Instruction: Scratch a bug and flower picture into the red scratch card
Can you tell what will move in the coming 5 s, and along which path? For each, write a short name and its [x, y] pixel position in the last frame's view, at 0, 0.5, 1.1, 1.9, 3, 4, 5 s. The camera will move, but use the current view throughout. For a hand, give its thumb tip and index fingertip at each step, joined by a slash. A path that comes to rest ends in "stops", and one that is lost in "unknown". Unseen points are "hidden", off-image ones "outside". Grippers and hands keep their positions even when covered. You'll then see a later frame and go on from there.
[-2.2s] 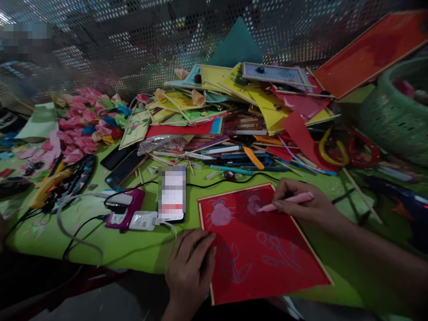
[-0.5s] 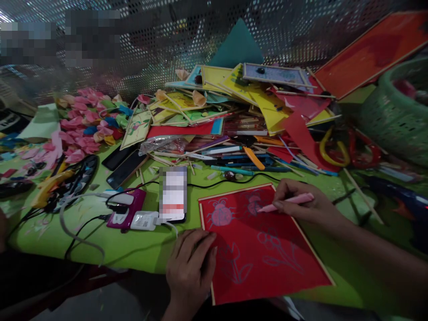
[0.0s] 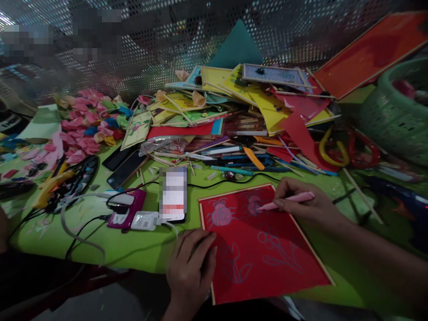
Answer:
right hand: [273, 198]/[280, 204] [273, 199]/[282, 203] [275, 197]/[283, 202] [274, 195]/[283, 200] [273, 194]/[281, 200] [274, 191]/[284, 198] [277, 192]/[286, 196]

